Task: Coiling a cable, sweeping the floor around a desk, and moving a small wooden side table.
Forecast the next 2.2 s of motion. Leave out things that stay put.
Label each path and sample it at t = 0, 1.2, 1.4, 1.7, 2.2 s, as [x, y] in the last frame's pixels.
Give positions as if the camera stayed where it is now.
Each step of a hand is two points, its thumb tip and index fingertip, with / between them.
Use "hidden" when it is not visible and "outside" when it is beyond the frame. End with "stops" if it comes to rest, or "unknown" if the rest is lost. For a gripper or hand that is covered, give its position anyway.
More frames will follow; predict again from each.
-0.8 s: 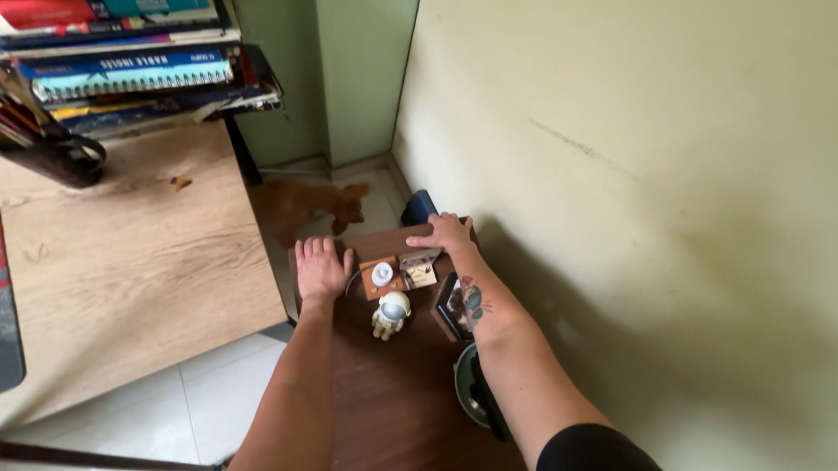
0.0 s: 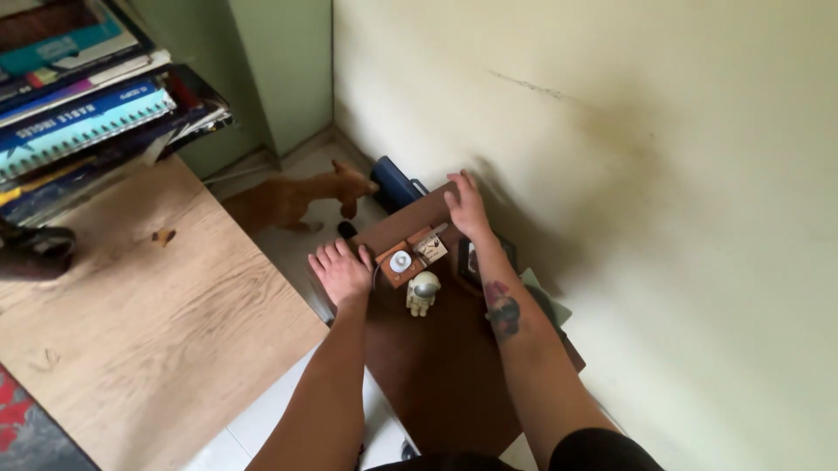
small dark wooden side table: [458, 327] [465, 317] [480, 306] [486, 297] [488, 295]
left hand: [363, 247]/[338, 241] [389, 234]/[363, 231] [402, 228]/[376, 222] [402, 238]/[378, 219] [400, 255]/[371, 238]
right hand: [446, 193]/[449, 175] [442, 429]/[463, 390] [455, 415]/[480, 386] [457, 406]/[493, 384] [474, 410]/[507, 385]

